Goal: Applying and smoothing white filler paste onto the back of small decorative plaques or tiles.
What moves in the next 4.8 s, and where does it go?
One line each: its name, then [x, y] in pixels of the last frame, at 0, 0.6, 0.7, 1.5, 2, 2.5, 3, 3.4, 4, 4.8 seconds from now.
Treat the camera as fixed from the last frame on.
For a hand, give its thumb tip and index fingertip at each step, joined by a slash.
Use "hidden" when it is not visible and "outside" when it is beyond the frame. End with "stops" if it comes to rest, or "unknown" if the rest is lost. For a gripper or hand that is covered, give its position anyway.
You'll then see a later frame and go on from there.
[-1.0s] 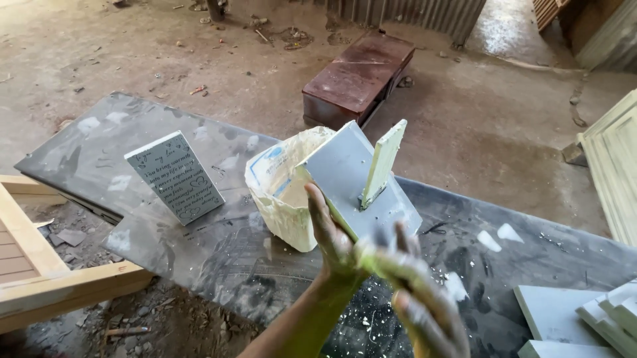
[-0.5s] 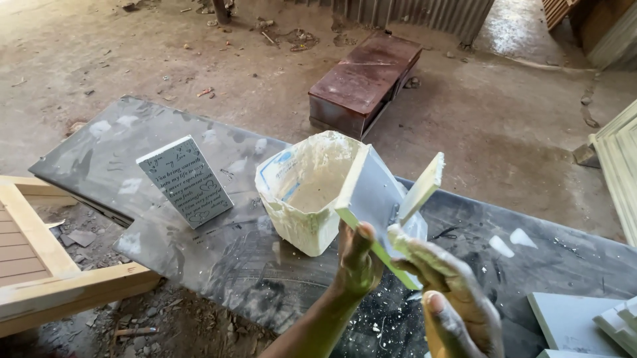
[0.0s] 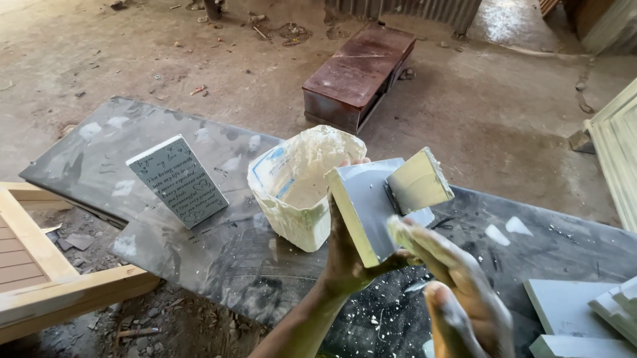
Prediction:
grey inscribed plaque with hinged stand: [376, 207] [369, 204] [362, 205] [361, 214] [357, 216] [388, 228] [418, 235] [432, 196] [432, 212] [427, 221]
left hand: [407, 260]/[344, 169] [408, 270]/[329, 175] [407, 270]/[323, 175] [397, 271]/[325, 194] [380, 254]/[322, 185] [420, 284]/[364, 200] [417, 283]/[416, 218] [373, 179]/[414, 172] [368, 191]/[426, 188] [370, 198]/[424, 204]
right hand: [428, 290]/[416, 232] [402, 302]/[381, 237] [435, 310]/[391, 274] [430, 273]/[404, 211] [419, 300]/[381, 251] [482, 261]/[455, 225] [559, 313]/[505, 297] outside [517, 284]/[551, 234] [491, 272]/[549, 231]

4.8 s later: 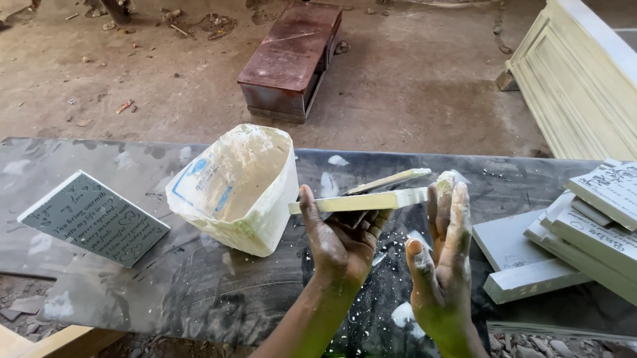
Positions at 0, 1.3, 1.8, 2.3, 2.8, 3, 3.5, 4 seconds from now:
grey inscribed plaque with hinged stand: [360, 202] [248, 273] [77, 309] [81, 296] [122, 256] [124, 256] [126, 253] [133, 262]
left hand: [297, 194]/[356, 185] outside/[208, 298] [148, 302]/[4, 321] [105, 294]/outside [159, 258]/[58, 254] [157, 252]/[55, 252] [165, 263]/[74, 258] [158, 265]/[93, 260]
right hand: [417, 244]/[464, 189] [338, 228]/[326, 144] [75, 272]/[98, 208] [154, 235]/[163, 221] [176, 230]/[188, 220] [172, 234]/[187, 219] [154, 242]/[163, 221] [153, 245]/[168, 216]

